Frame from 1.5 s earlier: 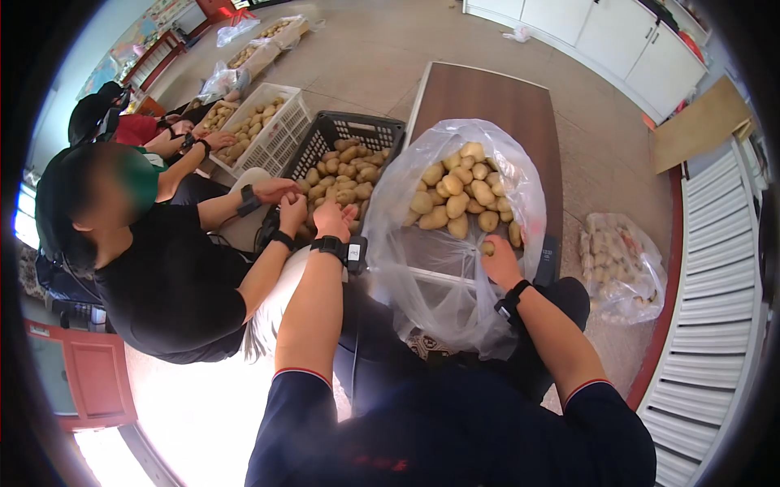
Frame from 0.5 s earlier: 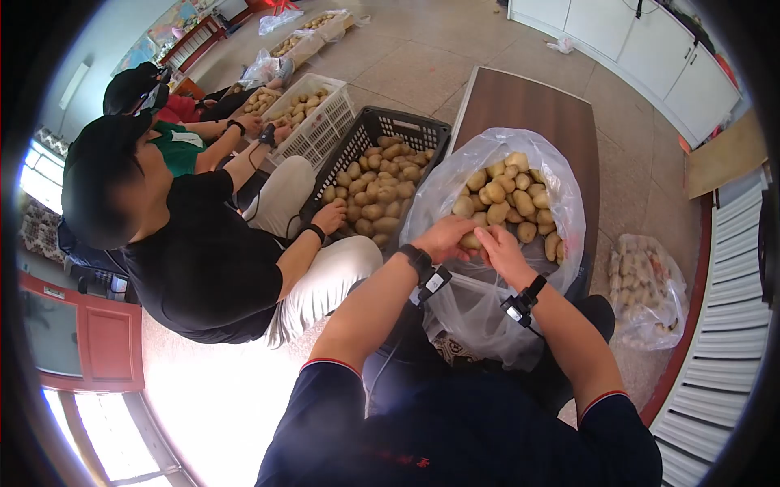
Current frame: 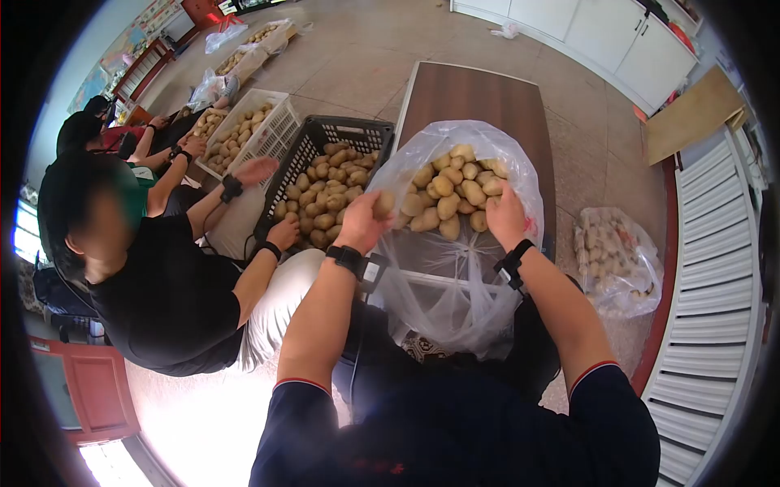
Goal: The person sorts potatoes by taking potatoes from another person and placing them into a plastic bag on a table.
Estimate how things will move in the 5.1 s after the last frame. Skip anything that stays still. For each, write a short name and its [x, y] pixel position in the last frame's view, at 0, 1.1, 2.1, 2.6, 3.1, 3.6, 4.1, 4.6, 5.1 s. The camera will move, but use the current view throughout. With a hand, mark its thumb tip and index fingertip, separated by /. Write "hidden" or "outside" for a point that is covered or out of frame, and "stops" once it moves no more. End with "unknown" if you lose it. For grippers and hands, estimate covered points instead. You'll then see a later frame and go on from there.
small yellow potato: [384, 205] [332, 215] hidden hidden hidden hidden hidden hidden hidden
oval yellow potato: hidden [490, 195] [496, 209] [463, 234] [425, 238] [411, 221] [360, 197] [338, 207] [332, 211]
left hand: [375, 190]/[383, 194] [327, 207]/[333, 205] [364, 200]/[367, 199] [406, 208]/[409, 210] [429, 218]/[436, 229] [410, 201]/[416, 207] [363, 194]/[359, 186] [328, 195]/[336, 196] [335, 208]/[332, 202]
right hand: [491, 200]/[500, 183] [492, 210]/[497, 184] [484, 230]/[494, 211] [470, 229]/[465, 231] [436, 224]/[432, 236] [472, 223]/[478, 215] [501, 212]/[512, 204] stops

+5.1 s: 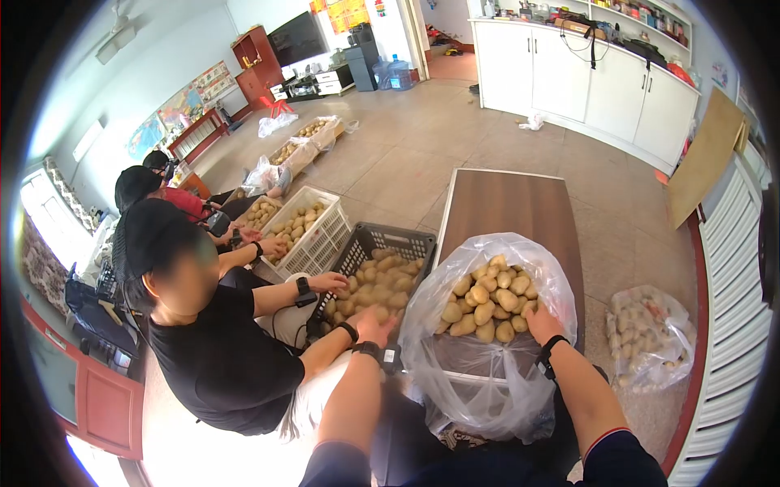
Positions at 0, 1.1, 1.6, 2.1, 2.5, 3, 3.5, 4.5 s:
oval yellow potato: hidden hidden hidden [519, 334] [523, 338] [499, 331] [464, 340] [382, 315]
left hand: [382, 312]/[379, 306] [388, 321]/[371, 316] [381, 323]/[369, 323] [374, 306]/[375, 304] [387, 303]/[388, 301] [438, 309]/[439, 308] [466, 323]/[473, 332] [384, 308]/[382, 306]
right hand: [529, 312]/[541, 305] [514, 335]/[517, 319] [515, 347]/[512, 332] [518, 346]/[521, 340] [518, 347]/[527, 336] [497, 334]/[493, 330] [472, 327]/[474, 352] [487, 348]/[486, 359]

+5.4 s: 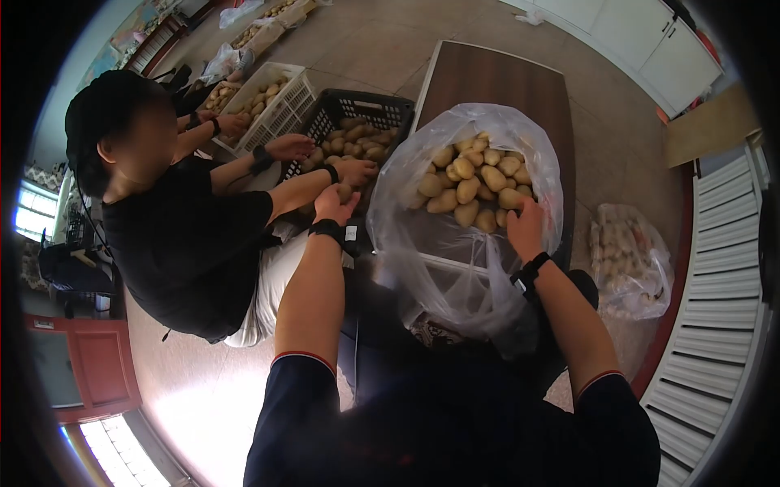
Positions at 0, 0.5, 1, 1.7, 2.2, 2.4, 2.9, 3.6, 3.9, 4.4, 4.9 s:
large yellow potato: hidden hidden [502, 210] [463, 209] [447, 211] [442, 209] [393, 175] [352, 190] [350, 193] hidden hidden
left hand: [336, 182]/[339, 181] [334, 186]/[338, 182] [356, 190]/[347, 194] [409, 176]/[414, 179] [445, 191]/[451, 200] [439, 215]/[449, 195] [383, 161]/[394, 165] [344, 179]/[349, 181] [346, 186]/[347, 184] [353, 191]/[353, 193] [348, 180]/[350, 178]
right hand: [510, 213]/[518, 201] [502, 213]/[506, 192] [503, 220]/[503, 198] [477, 198]/[466, 200] [456, 193]/[447, 208] [456, 196]/[448, 204] [492, 223]/[500, 213] [520, 217]/[532, 202] [519, 220]/[531, 205] [519, 226]/[528, 209] [522, 228]/[528, 213]

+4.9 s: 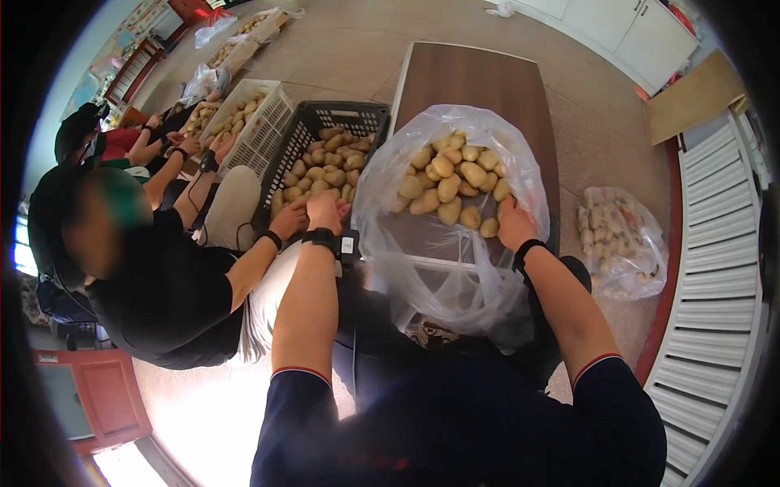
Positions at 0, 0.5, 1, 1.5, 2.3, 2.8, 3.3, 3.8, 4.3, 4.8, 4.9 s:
small yellow potato: hidden hidden [500, 215] [442, 214] [394, 189] [335, 193] hidden hidden hidden hidden hidden
left hand: [329, 191]/[332, 188] [340, 181]/[339, 180] [361, 176]/[360, 173] [431, 199]/[431, 201] [392, 179]/[400, 177] [331, 180]/[331, 177] [326, 189]/[328, 190] [332, 198]/[329, 192] [335, 189]/[336, 188] [371, 183]/[374, 182] [386, 186]/[389, 185]
right hand: [507, 221]/[511, 205] [495, 226]/[493, 202] [500, 209]/[500, 204] [448, 212]/[443, 206] [480, 207]/[481, 201] [535, 191]/[539, 197] [514, 196]/[518, 189] [514, 218]/[515, 194] [510, 225]/[514, 201] [513, 205]/[521, 198] [512, 202]/[516, 198]

